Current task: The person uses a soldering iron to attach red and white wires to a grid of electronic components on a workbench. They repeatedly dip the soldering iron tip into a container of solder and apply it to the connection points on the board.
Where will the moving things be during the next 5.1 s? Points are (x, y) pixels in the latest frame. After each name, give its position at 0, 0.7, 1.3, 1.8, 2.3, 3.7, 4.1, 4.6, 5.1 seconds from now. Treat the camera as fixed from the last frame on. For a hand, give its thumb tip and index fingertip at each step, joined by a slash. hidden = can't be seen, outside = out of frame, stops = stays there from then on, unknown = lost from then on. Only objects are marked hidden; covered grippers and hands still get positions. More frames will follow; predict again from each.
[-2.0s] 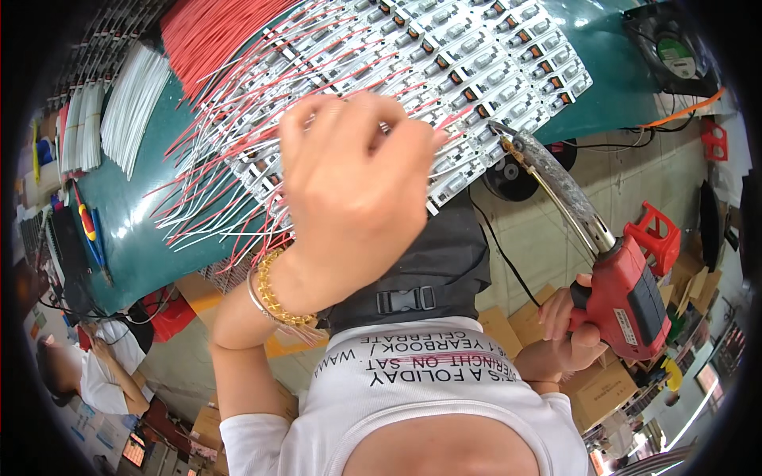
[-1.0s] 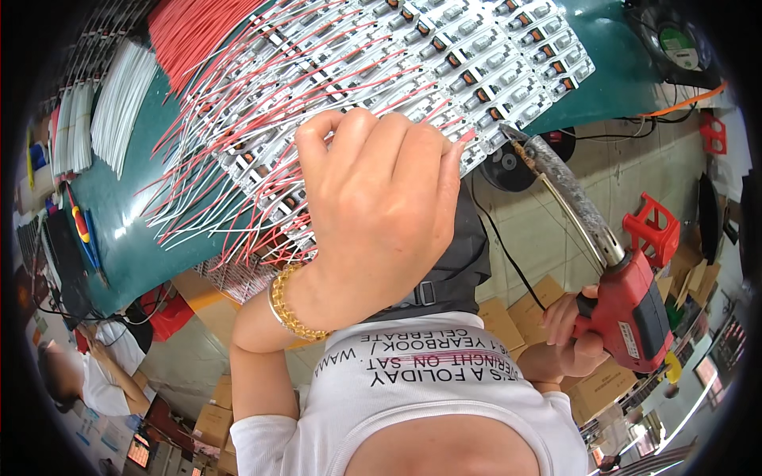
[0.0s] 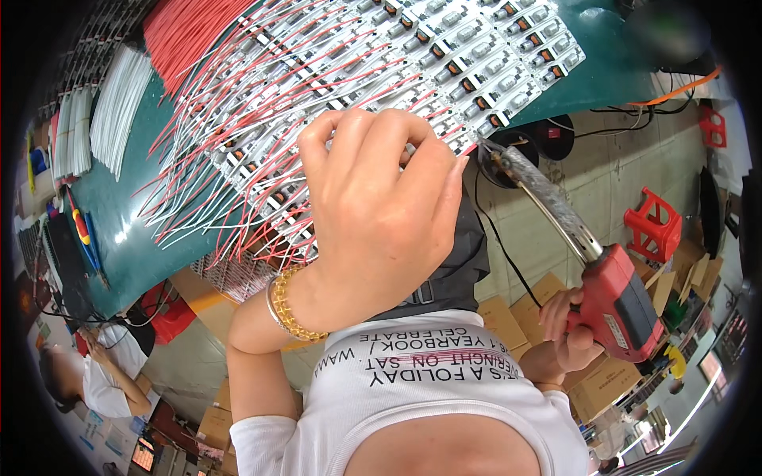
red soldering gun: (604, 269) (627, 256) hidden outside outside (621, 48) (626, 41) (593, 17) (572, 14)
small bunch of red wires: (457, 159) (469, 179) outside outside outside hidden hidden hidden hidden
left hand: (441, 160)/(439, 165) (457, 184)/(464, 169) outside outside outside outside outside outside outside
right hand: (587, 347)/(581, 282) (600, 334)/(593, 256) (721, 247)/(719, 144) (622, 46)/(575, 40) (612, 51)/(579, 51) (644, 125)/(601, 82) (651, 121)/(597, 73) (639, 91)/(587, 69) (606, 84)/(573, 78)

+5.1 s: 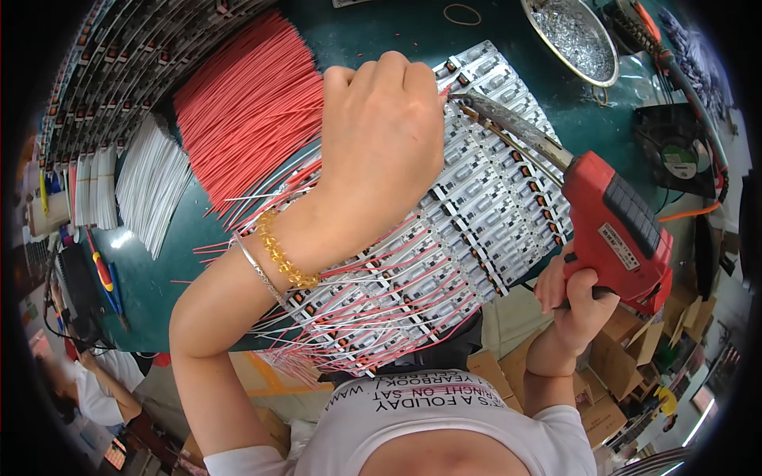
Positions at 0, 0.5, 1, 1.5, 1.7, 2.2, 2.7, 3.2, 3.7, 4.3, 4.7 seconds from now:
red soldering gun: (587, 178) (591, 188) (580, 183) (592, 197) (597, 197) (600, 213) (584, 206) (607, 219) (601, 228) (597, 232) (617, 239)
small bunch of red wires: (439, 98) (440, 98) (439, 98) (439, 97) (438, 97) (448, 110) (449, 112) (451, 97) (453, 120) (459, 123) (464, 106)
left hand: (438, 100)/(422, 102) (440, 102)/(425, 105) (437, 105)/(423, 105) (438, 104)/(422, 104) (436, 101)/(422, 103) (448, 114)/(435, 115) (450, 115)/(436, 117) (453, 103)/(437, 107) (453, 123)/(438, 126) (458, 125)/(442, 130) (465, 121)/(447, 124)
right hand: (592, 264)/(571, 233) (590, 280)/(573, 228) (573, 262)/(564, 238) (562, 287)/(570, 254) (584, 286)/(573, 229) (598, 301)/(579, 241) (564, 292)/(573, 247) (596, 306)/(581, 243) (594, 318)/(576, 252) (566, 320)/(582, 260) (597, 326)/(585, 254)

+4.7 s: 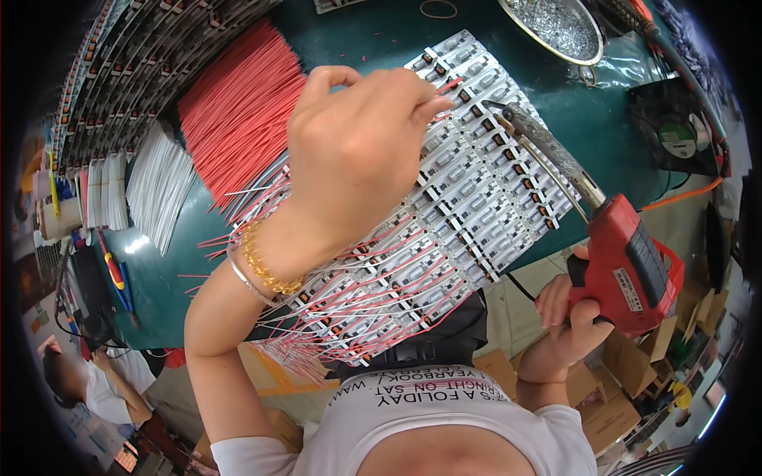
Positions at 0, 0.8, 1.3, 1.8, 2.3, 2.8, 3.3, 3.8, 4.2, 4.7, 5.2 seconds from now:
red soldering gun: (612, 220) (584, 233) (600, 238) (596, 250) (597, 254) (600, 258) (585, 261) (613, 274) (618, 277) (619, 285) (594, 275)
small bunch of red wires: (436, 94) (450, 130) (452, 128) (458, 149) (462, 149) (466, 162) (467, 162) hidden hidden hidden hidden
small bunch of red wires: hidden hidden hidden hidden hidden hidden hidden hidden (256, 106) (480, 177) (473, 180)
left hand: (438, 108)/(420, 113) (449, 138)/(434, 142) (451, 134)/(434, 141) (457, 152)/(442, 153) (460, 149)/(446, 152) (463, 163)/(456, 162) (466, 164)/(456, 162) (414, 129)/(408, 120) (257, 102)/(252, 103) (466, 184)/(455, 187) (467, 189)/(454, 195)
right hand: (593, 311)/(581, 239) (559, 317)/(572, 263) (583, 327)/(577, 258) (582, 332)/(574, 270) (568, 333)/(573, 274) (584, 340)/(581, 274) (550, 341)/(569, 290) (587, 347)/(589, 284) (592, 348)/(590, 282) (592, 358)/(589, 288) (575, 352)/(568, 292)

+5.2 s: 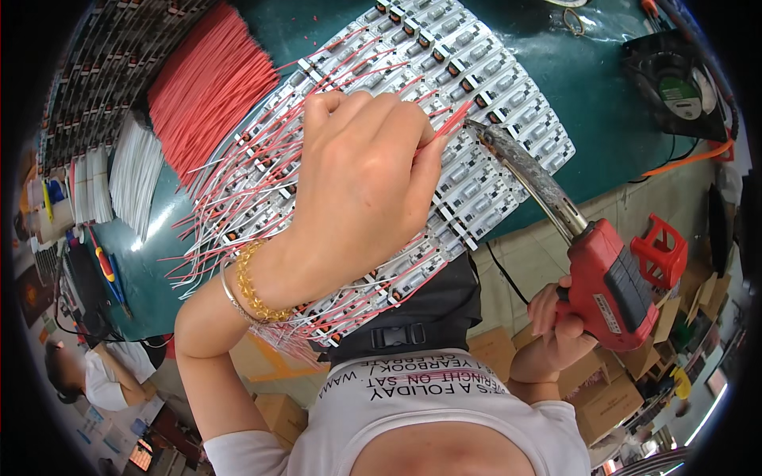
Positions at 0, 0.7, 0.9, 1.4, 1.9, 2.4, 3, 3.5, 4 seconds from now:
red soldering gun: (594, 245) (615, 261) (617, 269) (591, 258) (605, 264) (607, 277) (602, 278) (617, 293) (596, 291)
small bunch of red wires: (441, 132) (441, 130) (453, 152) (453, 151) (452, 148) (462, 168) (463, 165) (485, 187) (484, 177)
left hand: (435, 144)/(419, 149) (441, 145)/(428, 151) (448, 164)/(435, 169) (449, 160)/(434, 170) (450, 159)/(432, 169) (453, 177)/(443, 179) (453, 176)/(442, 178) (474, 193)/(461, 194) (472, 182)/(457, 197)
right hand: (572, 335)/(564, 265) (583, 343)/(584, 262) (587, 352)/(583, 268) (568, 340)/(563, 279) (578, 346)/(578, 270) (580, 357)/(576, 281) (574, 354)/(577, 282) (587, 366)/(583, 288) (568, 361)/(566, 300)

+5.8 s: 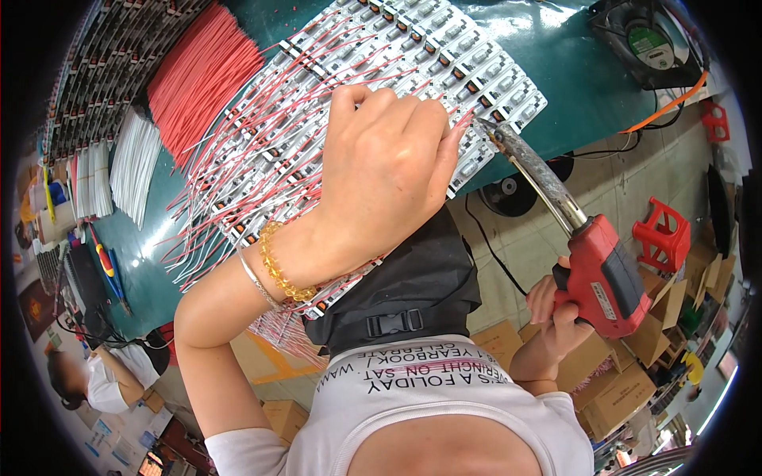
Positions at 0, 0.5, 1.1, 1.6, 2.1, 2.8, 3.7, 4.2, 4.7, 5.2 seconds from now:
red soldering gun: (593, 239) (600, 238) (621, 269) (591, 260) (611, 264) (594, 272) (603, 266) (632, 263) (736, 254) (637, 178)
small bunch of red wires: (457, 127) (456, 128) (470, 141) (471, 143) (473, 138) (480, 159) (481, 158) hidden hidden hidden
left hand: (455, 135)/(430, 147) (454, 132)/(436, 148) (465, 146)/(445, 161) (463, 146)/(446, 163) (463, 136)/(449, 152) (467, 162)/(454, 174) (474, 161)/(453, 173) (285, 27)/(275, 30) (145, 150)/(140, 149) (153, 161)/(151, 155)
right hand: (570, 315)/(566, 248) (577, 315)/(573, 243) (591, 345)/(589, 264) (565, 332)/(563, 266) (583, 338)/(580, 261) (568, 336)/(569, 280) (580, 331)/(575, 278) (598, 329)/(597, 259) (676, 322)/(711, 262) (588, 281)/(625, 189)

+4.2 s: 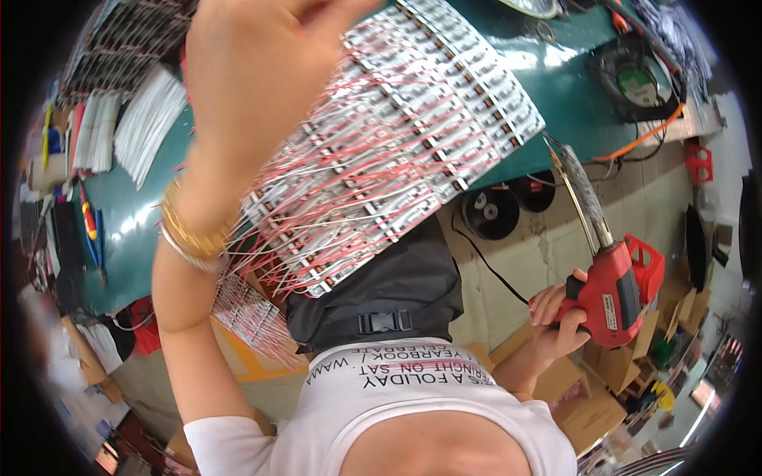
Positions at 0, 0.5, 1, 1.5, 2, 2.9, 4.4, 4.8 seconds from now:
red soldering gun: (610, 264) (704, 247) (616, 182) (613, 155) (551, 41) (528, 54) (602, 90) (536, 71)
small bunch of white wires: hidden hidden (160, 121) (157, 85) (332, 25) (337, 27) (349, 34) (355, 37)
left hand: (355, 19)/(344, 19) (161, 110)/(155, 108) (164, 124)/(163, 118) (164, 93)/(167, 84) (348, 23)/(334, 40) (351, 24)/(337, 35) (358, 32)/(338, 44) (363, 37)/(341, 46)
right hand: (582, 321)/(577, 263) (654, 305)/(681, 260) (577, 263)/(605, 194) (590, 240)/(597, 168) (567, 111)/(546, 89) (541, 110)/(532, 102) (606, 157)/(581, 120) (560, 130)/(533, 122)

